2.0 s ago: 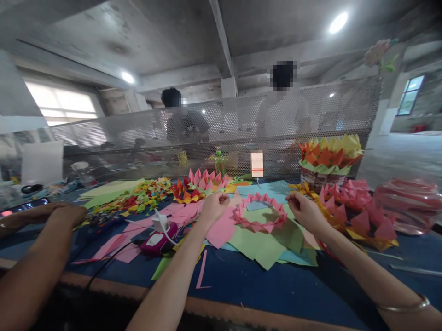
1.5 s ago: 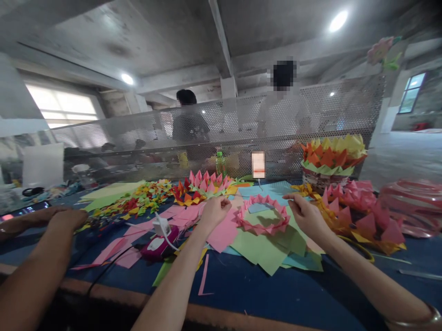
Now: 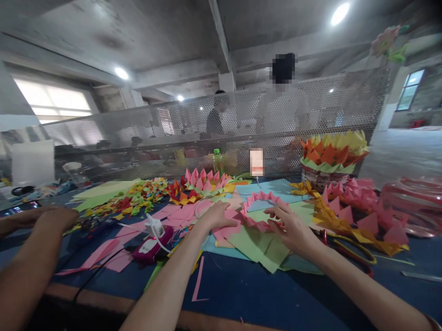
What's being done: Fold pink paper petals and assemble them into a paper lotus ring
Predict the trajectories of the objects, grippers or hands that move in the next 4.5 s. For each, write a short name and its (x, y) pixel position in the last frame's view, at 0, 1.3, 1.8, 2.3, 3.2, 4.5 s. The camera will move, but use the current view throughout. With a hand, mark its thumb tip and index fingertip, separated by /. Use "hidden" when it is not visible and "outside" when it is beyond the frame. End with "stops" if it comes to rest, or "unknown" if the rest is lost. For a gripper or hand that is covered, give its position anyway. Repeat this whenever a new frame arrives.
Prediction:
stack of pink paper squares: (228, 226) (248, 213) (272, 227) (272, 229) (268, 232) (270, 228)
left hand: (238, 225)/(230, 205) (246, 202)/(243, 202) (262, 233)/(269, 226) (265, 225)/(265, 219) (253, 219)/(254, 217) (254, 218)/(251, 219)
right hand: (273, 220)/(266, 216) (259, 230)/(261, 208) (277, 234)/(275, 218) (279, 234)/(276, 220) (281, 236)/(275, 232) (285, 232)/(278, 220)

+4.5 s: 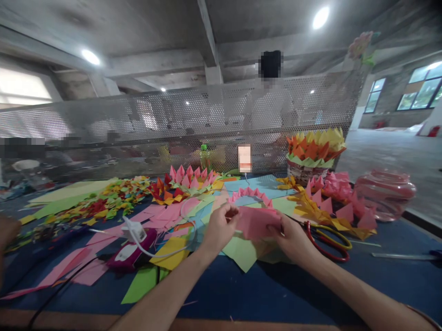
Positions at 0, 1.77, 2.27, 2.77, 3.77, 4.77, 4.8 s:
stack of pink paper squares: (258, 223) (259, 223) (259, 223) (266, 209) (254, 228) (251, 221) (251, 221)
left hand: (242, 215)/(239, 216) (252, 229)/(253, 211) (257, 225)/(252, 211) (251, 217)/(258, 222) (260, 229)/(262, 225) (251, 220)/(253, 212) (251, 220)/(252, 212)
right hand: (272, 227)/(265, 215) (269, 232)/(261, 216) (265, 227)/(265, 222) (277, 213)/(273, 209) (264, 226)/(260, 227) (264, 228)/(259, 220) (264, 228)/(259, 221)

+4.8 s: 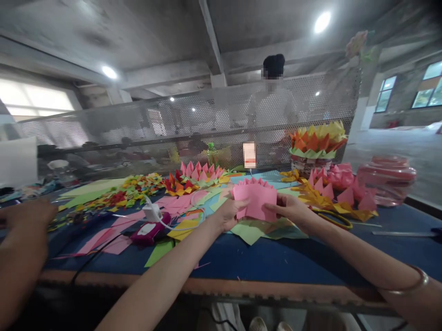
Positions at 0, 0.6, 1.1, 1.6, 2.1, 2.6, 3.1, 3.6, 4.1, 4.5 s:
stack of pink paper squares: (255, 202) (254, 198) (253, 198) (248, 195) (244, 191) (230, 187) (236, 190) (244, 195) (236, 189) (230, 186)
left hand: (254, 200)/(255, 195) (249, 198)/(247, 193) (251, 200)/(247, 193) (246, 198)/(243, 192) (244, 193)/(241, 190) (239, 189)/(235, 187) (242, 191)/(239, 187) (247, 195)/(246, 196) (240, 193)/(236, 189) (238, 189)/(234, 188)
right hand: (266, 206)/(262, 203) (271, 201)/(268, 195) (272, 198)/(268, 198) unknown

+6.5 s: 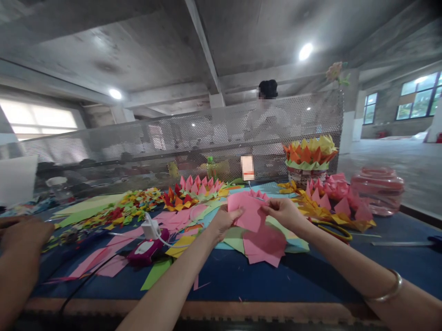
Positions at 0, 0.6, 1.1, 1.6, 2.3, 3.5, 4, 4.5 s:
stack of pink paper squares: (243, 209) (231, 201) (235, 201) (236, 203) (231, 200) (229, 199) (234, 203) (228, 198)
left hand: (248, 208)/(246, 210) (234, 199)/(230, 196) (246, 207)/(243, 204) (238, 203)/(235, 203) (239, 201)/(237, 201) (237, 200)/(236, 200) (238, 200)/(239, 202) (227, 196)/(222, 194)
right hand: (261, 207)/(270, 216) (264, 233)/(269, 232) (262, 208)/(266, 216) (262, 208)/(260, 211) (260, 207)/(263, 211) (263, 204)/(269, 212) (262, 205)/(269, 214) (261, 228)/(272, 231)

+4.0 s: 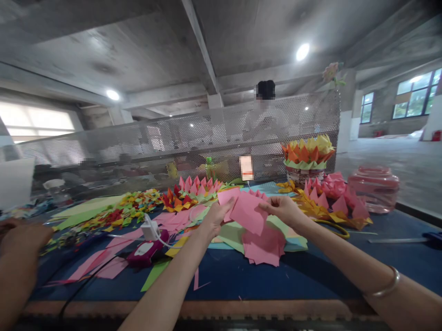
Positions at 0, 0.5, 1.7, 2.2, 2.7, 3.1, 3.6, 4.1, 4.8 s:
stack of pink paper squares: (233, 203) (227, 198) (232, 207) (232, 205) (248, 222) (231, 197) (264, 248) stops
left hand: (237, 200)/(238, 201) (226, 196)/(221, 194) (236, 204)/(234, 201) (236, 201)/(232, 201) (251, 214)/(246, 218) (228, 194)/(226, 199) (259, 234)/(246, 235) (248, 214)/(236, 225) (246, 213)/(241, 223)
right hand: (260, 204)/(268, 213) (260, 227)/(270, 230) unknown

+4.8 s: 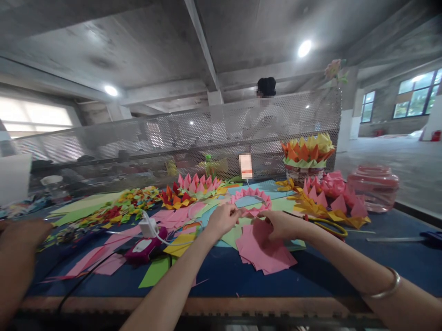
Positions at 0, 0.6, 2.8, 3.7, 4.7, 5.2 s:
stack of pink paper squares: (264, 246) (257, 207) (255, 214) (254, 216) (249, 219) (248, 220)
left hand: (245, 211)/(239, 221) (243, 201)/(249, 195) (256, 222)/(254, 214) (256, 225)/(254, 213) (247, 204)/(250, 196) (250, 206)/(254, 207)
right hand: (268, 243)/(260, 224) (259, 206)/(260, 198) (262, 218)/(263, 206) (261, 222)/(258, 208) (255, 224)/(254, 211) (253, 222)/(250, 211)

